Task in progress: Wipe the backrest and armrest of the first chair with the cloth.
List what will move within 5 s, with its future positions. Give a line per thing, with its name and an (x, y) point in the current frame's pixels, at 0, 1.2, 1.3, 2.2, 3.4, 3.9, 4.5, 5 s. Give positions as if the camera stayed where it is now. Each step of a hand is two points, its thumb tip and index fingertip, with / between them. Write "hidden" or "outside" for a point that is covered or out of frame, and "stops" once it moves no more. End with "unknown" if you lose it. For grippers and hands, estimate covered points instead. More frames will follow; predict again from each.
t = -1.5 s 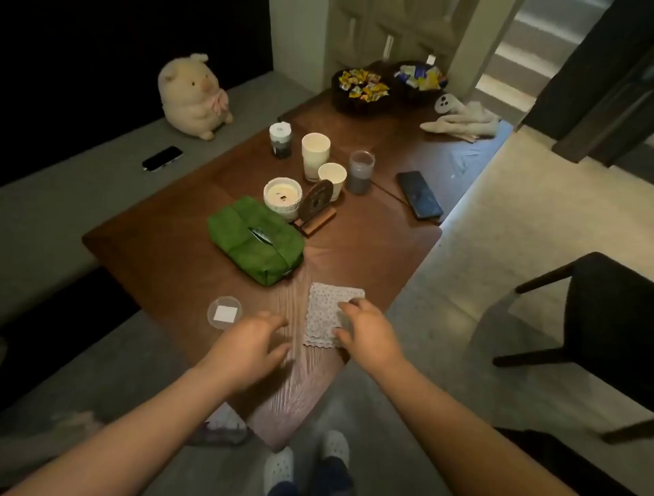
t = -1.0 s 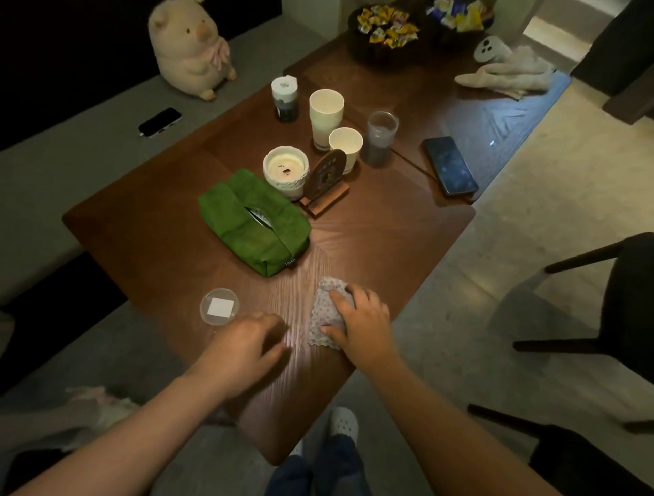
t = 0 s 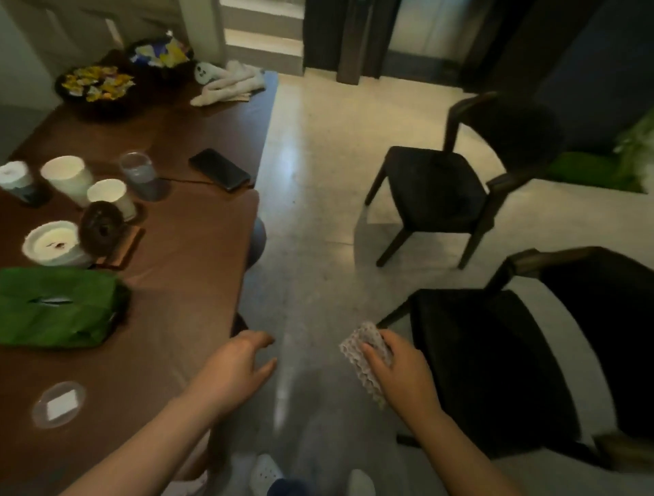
small grey cloth: (365, 357) outside outside outside outside (624, 432) outside (620, 431)
left hand: (280, 353)/(278, 331) (605, 434)/(599, 412) (611, 426)/(604, 407) outside outside (623, 428)/(630, 439) outside (626, 430)/(622, 442)
right hand: (364, 344)/(365, 341) outside outside outside outside outside outside outside

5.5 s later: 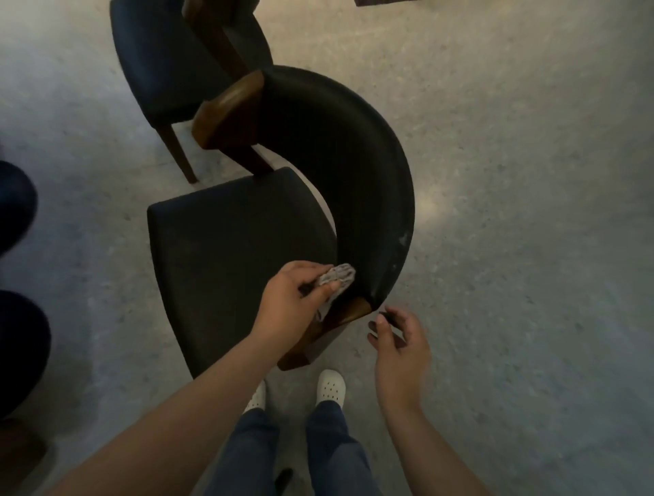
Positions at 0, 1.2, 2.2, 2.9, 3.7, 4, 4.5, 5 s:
small grey cloth: (334, 283) (385, 287) (329, 280) (316, 289) (379, 246) (394, 248) (361, 245) (367, 243)
left hand: (332, 282)/(336, 264) (383, 299)/(399, 278) (328, 281)/(331, 277) (313, 290)/(316, 293) (381, 260)/(390, 241) (404, 273)/(399, 258) (366, 244)/(363, 237) (370, 248)/(365, 239)
right hand: (381, 317)/(384, 305) (352, 324)/(375, 312) (350, 327)/(377, 317) (348, 324)/(375, 314) (375, 307)/(393, 293) stops

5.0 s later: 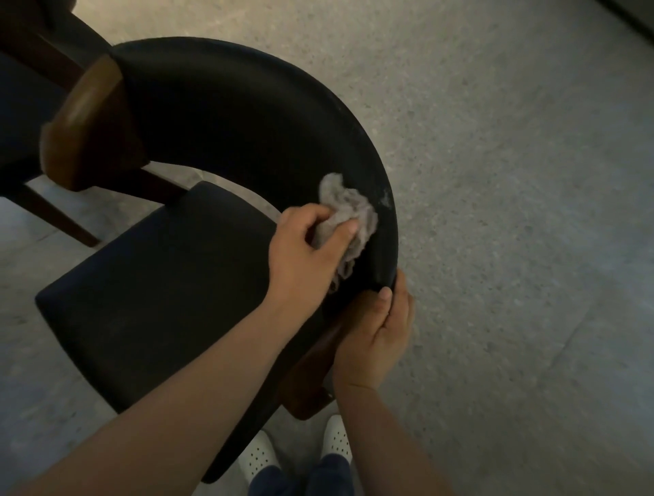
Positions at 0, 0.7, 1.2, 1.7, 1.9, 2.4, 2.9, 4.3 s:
small grey cloth: (346, 222) (342, 229) (314, 236) (297, 272) (305, 249) (311, 221) (369, 192) (369, 174)
left hand: (353, 226)/(342, 219) (349, 239)/(338, 224) (316, 241)/(315, 239) (294, 275)/(296, 276) (315, 262)/(310, 274) (309, 234)/(311, 222) (362, 186)/(356, 192) (389, 188)/(388, 185)
right hand: (390, 295)/(397, 269) (389, 294)/(398, 269) (392, 296)/(399, 271) (392, 295)/(401, 270) (393, 295)/(401, 270) (394, 289)/(399, 267) (405, 253)/(397, 238) (405, 253)/(397, 238)

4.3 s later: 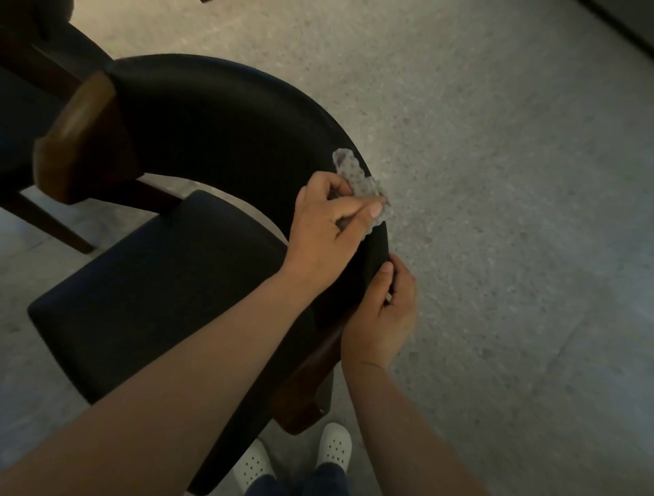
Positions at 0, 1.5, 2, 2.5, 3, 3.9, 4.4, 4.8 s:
small grey cloth: (359, 191) (332, 214) (304, 233) (283, 261) (284, 261) (332, 168) (329, 190) (294, 236)
left hand: (378, 206)/(379, 201) (341, 215)/(332, 211) (309, 241)/(302, 233) (283, 257)/(278, 247) (284, 261)/(278, 245) (350, 171)/(330, 169) (341, 198)/(337, 190) (296, 233)/(293, 224)
right hand: (395, 270)/(387, 253) (393, 270)/(387, 252) (394, 270)/(389, 251) (391, 269)/(389, 254) (391, 268)/(387, 255) (390, 269)/(387, 253) (393, 267)/(389, 250) (393, 213)/(381, 210)

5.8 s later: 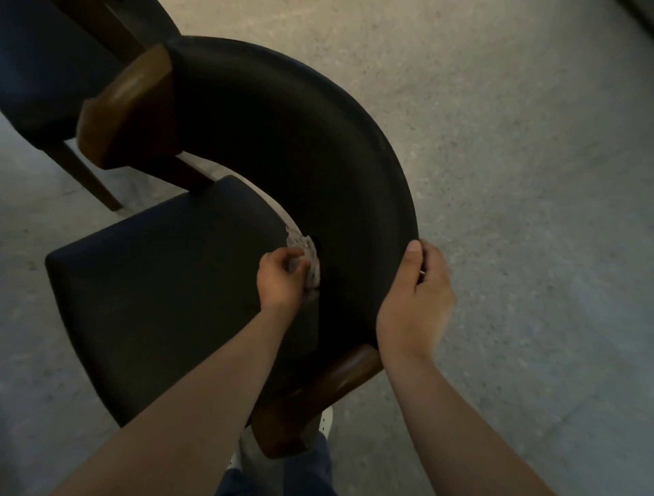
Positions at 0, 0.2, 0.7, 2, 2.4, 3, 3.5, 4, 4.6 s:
small grey cloth: (305, 259) (292, 261) (378, 176) (386, 168) (348, 206) (327, 215) (305, 237) (289, 239) (398, 166)
left hand: (305, 257)/(302, 246) (290, 254)/(291, 246) (386, 181)/(383, 164) (419, 171)/(403, 158) (356, 189)/(344, 188) (337, 218)/(328, 196) (306, 237)/(299, 225) (293, 242)/(281, 222) (404, 183)/(402, 153)

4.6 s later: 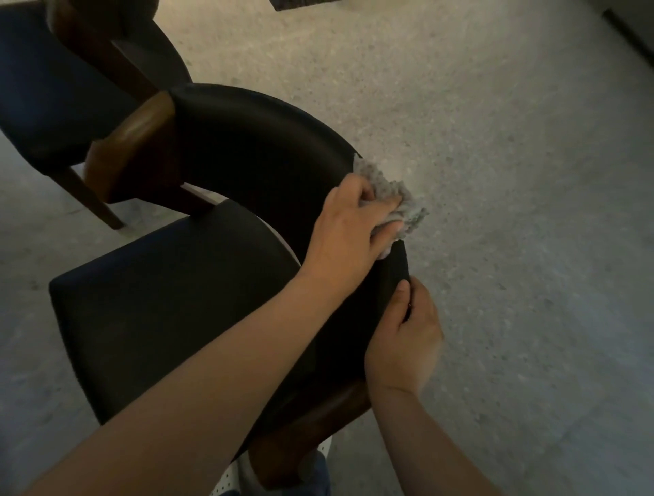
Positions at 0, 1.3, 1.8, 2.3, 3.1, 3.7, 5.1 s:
small grey cloth: (389, 207) (317, 238) (300, 286) (299, 291) (325, 206) (357, 167) (332, 209)
left hand: (395, 223)/(393, 194) (326, 230)/(327, 226) (302, 272)/(297, 272) (302, 273)/(302, 280) (332, 184)/(320, 181) (382, 174)/(375, 162) (339, 202)/(338, 193)
right hand: (409, 286)/(404, 275) (408, 284)/(404, 274) (412, 286)/(401, 274) (408, 285)/(400, 276) (414, 234)/(389, 253) (411, 238)/(392, 264) (412, 237)/(395, 261)

